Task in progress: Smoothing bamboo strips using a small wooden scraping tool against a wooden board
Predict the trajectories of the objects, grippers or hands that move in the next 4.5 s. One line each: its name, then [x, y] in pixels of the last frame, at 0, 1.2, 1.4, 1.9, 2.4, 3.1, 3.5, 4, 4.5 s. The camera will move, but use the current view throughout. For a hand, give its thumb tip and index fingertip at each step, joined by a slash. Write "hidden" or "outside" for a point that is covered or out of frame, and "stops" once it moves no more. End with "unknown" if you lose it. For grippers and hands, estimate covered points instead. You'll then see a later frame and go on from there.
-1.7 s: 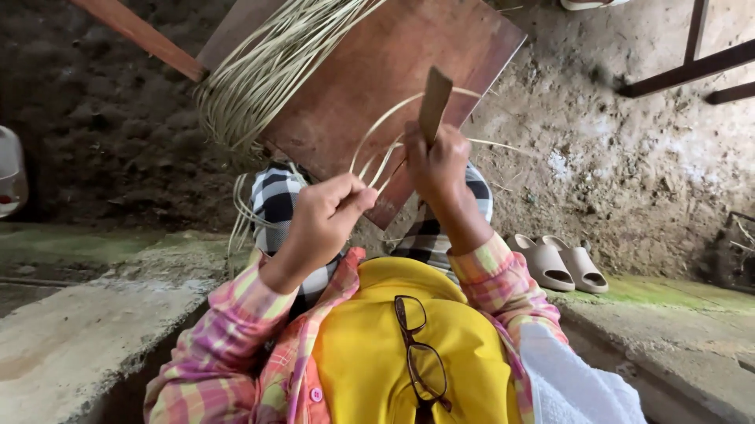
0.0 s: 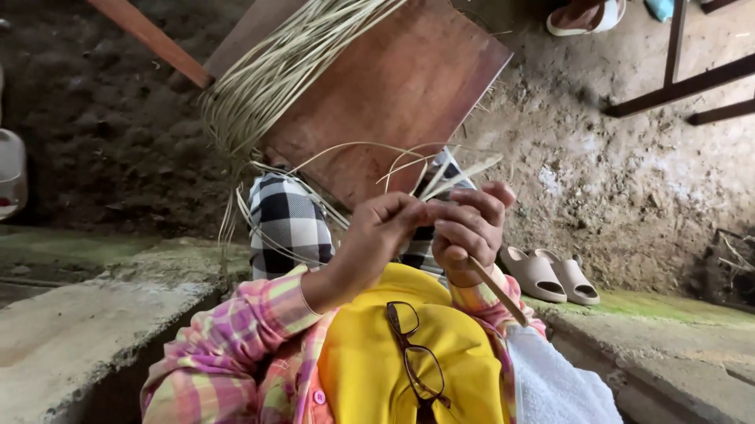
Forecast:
flat wooden scraping tool: [493, 286] [603, 153] [629, 105] [470, 272] [586, 137] [412, 150] [421, 158] [475, 110] [396, 154]
small bunch of thin bamboo strips: [432, 188] [452, 229] [422, 211] [410, 190] [405, 213] [364, 176] [361, 171] [364, 173] [367, 156]
left hand: [426, 197]/[433, 216] [418, 269]/[423, 280] [383, 251]/[389, 266] [399, 206]/[407, 225] [382, 238]/[391, 252] [372, 205]/[365, 217] [363, 203]/[358, 210] [315, 196]/[318, 199] [390, 197]/[388, 176]
right hand: [453, 265]/[437, 226] [591, 113]/[548, 119] [611, 88]/[570, 96] [432, 262]/[410, 222] [569, 111]/[529, 117] [389, 154]/[398, 168] [401, 172]/[380, 177] [447, 119]/[453, 145] [386, 159]/[402, 176]

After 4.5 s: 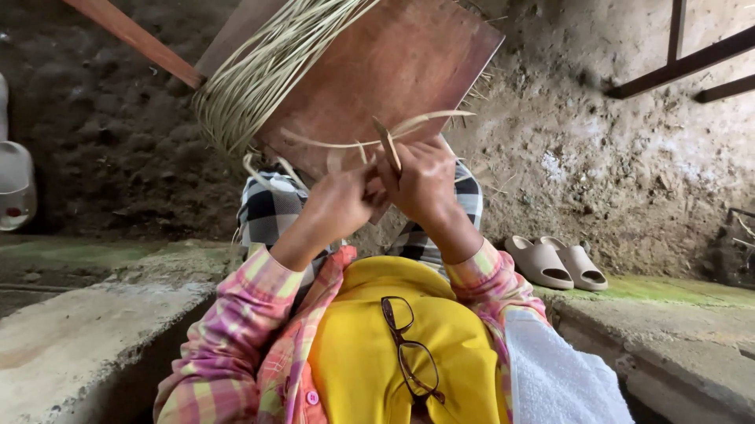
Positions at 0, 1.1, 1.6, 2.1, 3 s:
flat wooden scraping tool: [388, 147] [462, 206] [457, 249] [562, 158] [658, 173]
small bunch of thin bamboo strips: [360, 151] [391, 161] [412, 210] [424, 202] [384, 230]
left hand: [385, 191]/[383, 170] [373, 180]/[376, 190] [402, 199]/[402, 209] [404, 230]/[406, 244] [298, 266]/[298, 272]
right hand: [379, 152]/[396, 169] [453, 195]/[413, 191] [423, 233]/[404, 200] [538, 122]/[513, 123] [649, 153]/[640, 156]

